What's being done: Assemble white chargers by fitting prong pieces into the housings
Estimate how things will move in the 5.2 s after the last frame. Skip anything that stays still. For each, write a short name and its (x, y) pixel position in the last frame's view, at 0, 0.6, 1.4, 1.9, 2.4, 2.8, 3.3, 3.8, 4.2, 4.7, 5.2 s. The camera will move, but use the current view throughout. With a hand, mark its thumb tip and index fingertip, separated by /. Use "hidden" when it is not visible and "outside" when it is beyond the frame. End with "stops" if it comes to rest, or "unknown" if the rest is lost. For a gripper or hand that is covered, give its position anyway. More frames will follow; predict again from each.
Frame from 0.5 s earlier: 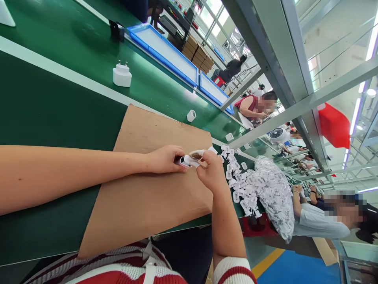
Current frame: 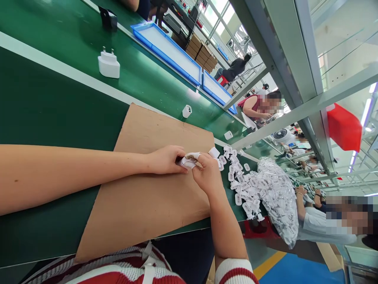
white charger housing: (184, 163) (206, 173) (169, 94) stops
white charger housing: (187, 111) (187, 111) (192, 135) (197, 153) (189, 164) (186, 161) (193, 164) (182, 105) (173, 101) stops
white charger housing: (228, 135) (228, 135) (228, 135) (228, 135) (228, 135) (228, 135) (228, 135) (228, 135) (200, 113) (201, 171) (188, 168)
white prong piece: (188, 162) (196, 164) (160, 83) stops
white prong piece: hidden hidden (235, 167) (247, 168) (202, 164) (190, 160) (198, 162) (186, 101) (178, 96) stops
white prong piece: hidden hidden hidden hidden hidden hidden hidden hidden (240, 162) (228, 169) (195, 168)
left hand: (190, 171)/(181, 168) (192, 172)/(185, 168) (182, 106)/(174, 89) (196, 155)/(185, 141) (191, 170)/(184, 165) (189, 169)/(180, 165) (193, 170)/(184, 165) (182, 110)/(173, 99) (192, 116)/(185, 108) (188, 170)/(192, 162) (190, 173)/(179, 171)
right hand: (196, 166)/(186, 159) (192, 168)/(186, 157) (223, 169)/(230, 165) (232, 163)/(236, 158) (202, 165)/(196, 157) (197, 167)/(186, 159) (196, 165)/(192, 154) (224, 166)/(224, 163) (227, 160)/(232, 159) (218, 161)/(221, 154) (199, 171)/(188, 164)

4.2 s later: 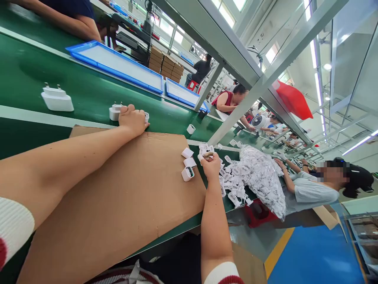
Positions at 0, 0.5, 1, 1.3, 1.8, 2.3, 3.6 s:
white charger housing: (145, 117) (151, 174) (128, 174) (125, 173) (126, 176) (141, 140) (33, 85)
white charger housing: (191, 129) (191, 129) (191, 129) (191, 129) (191, 129) (191, 129) (166, 174)
white prong piece: (204, 154) (168, 165) (70, 172) (78, 169) (115, 173) (142, 135) (27, 73)
left hand: (154, 123)/(144, 116) (155, 177)/(161, 168) (156, 180)/(146, 181) (156, 179)/(145, 181) (157, 180)/(142, 182) (150, 147)/(147, 143) (157, 179)/(155, 168)
right hand: (200, 155)/(205, 153) (184, 159)/(187, 151) (166, 175)/(151, 170) (166, 174)/(154, 170) (166, 176)/(155, 173) (195, 153)/(194, 149) (180, 160)/(185, 153)

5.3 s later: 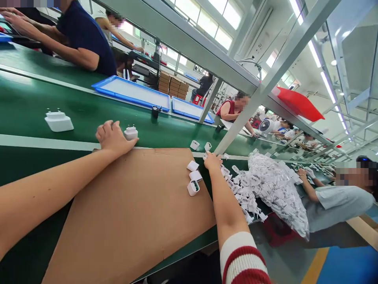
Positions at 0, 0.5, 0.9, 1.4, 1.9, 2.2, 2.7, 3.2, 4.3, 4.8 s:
white charger housing: (194, 145) (190, 143) (180, 152) (159, 170) (139, 188) (133, 193) (133, 192) (132, 194) (134, 194) (129, 198)
white charger housing: (207, 147) (207, 147) (203, 144) (169, 169) (165, 169) stops
white prong piece: hidden (211, 160) (220, 159) (206, 176) (143, 197) (104, 197) (105, 194) (121, 194) (129, 195) (127, 197)
left hand: (136, 137)/(120, 121) (196, 151)/(189, 135) (206, 150)/(201, 142) (172, 177)/(166, 162) (153, 199)/(144, 180) (145, 202)/(153, 174) (148, 196)/(146, 193) (149, 196)/(143, 195) (147, 195)/(145, 193) (148, 198)/(151, 188)
right hand: (206, 159)/(206, 154) (210, 168)/(206, 158) (206, 163)/(208, 156) (193, 175)/(190, 162) (165, 182)/(166, 174) (150, 182)/(153, 171) (160, 187)/(145, 180) (157, 190)/(149, 194) (159, 191)/(155, 194) (158, 191)/(155, 196)

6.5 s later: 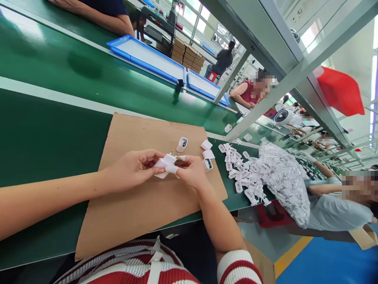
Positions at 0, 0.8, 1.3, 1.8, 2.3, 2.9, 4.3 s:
white charger housing: (161, 167) (127, 88) (99, 80) (99, 80) (99, 80) hidden hidden
white charger housing: (182, 144) (182, 144) (183, 145) (174, 155) (168, 152) (165, 153) (71, 73)
white charger housing: (228, 128) (228, 128) (228, 128) (228, 128) (228, 128) (228, 128) (182, 115)
white prong piece: (169, 161) (125, 81) (96, 72) (96, 72) (96, 72) hidden hidden
white prong piece: hidden (222, 148) (204, 144) (190, 152) (182, 155) (181, 155) (127, 87)
left hand: (171, 168)/(170, 161) (136, 95)/(116, 80) (183, 152)/(189, 144) (181, 162)/(178, 157) (179, 161)/(176, 158) (179, 161)/(171, 159) (181, 116)/(184, 117)
right hand: (163, 168)/(166, 161) (222, 149)/(225, 149) (208, 142)/(212, 139) (186, 149)/(189, 146) (186, 156)/(176, 147) (186, 156)/(175, 150) (211, 141)/(213, 139)

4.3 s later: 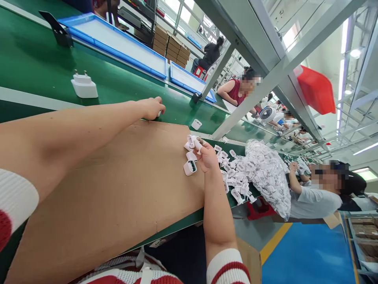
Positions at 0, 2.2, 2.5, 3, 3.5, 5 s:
white charger housing: (158, 113) (103, 94) stops
white charger housing: (196, 124) (196, 124) (158, 112) (154, 157) (147, 160) (109, 97)
white prong piece: (193, 143) (102, 86) stops
white prong piece: hidden hidden (196, 141) (177, 147) (141, 158) (110, 91)
right hand: (193, 143)/(195, 140) (215, 153)/(213, 148) (201, 142)/(201, 134) (184, 146)/(182, 138) (165, 160)/(153, 152) (213, 149)/(213, 146)

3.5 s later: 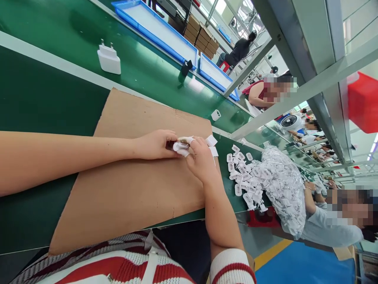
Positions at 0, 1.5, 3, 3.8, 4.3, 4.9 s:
white charger housing: (178, 148) (156, 81) (108, 56) (108, 56) (108, 56) hidden
white charger housing: (216, 115) (216, 115) (185, 144) (171, 140) (167, 141) (187, 148)
white prong piece: (182, 146) (157, 76) (106, 44) (106, 44) hidden hidden
white prong piece: hidden hidden (195, 144) (184, 145) stops
left hand: (184, 155)/(177, 152) (168, 78)/(138, 82) (186, 156)/(185, 149) (185, 156)/(182, 151) stops
right hand: (189, 151)/(180, 141) (231, 149)/(231, 146) (192, 147)/(198, 134) (187, 147)/(185, 138) (189, 149)/(179, 141) (186, 150)/(182, 139)

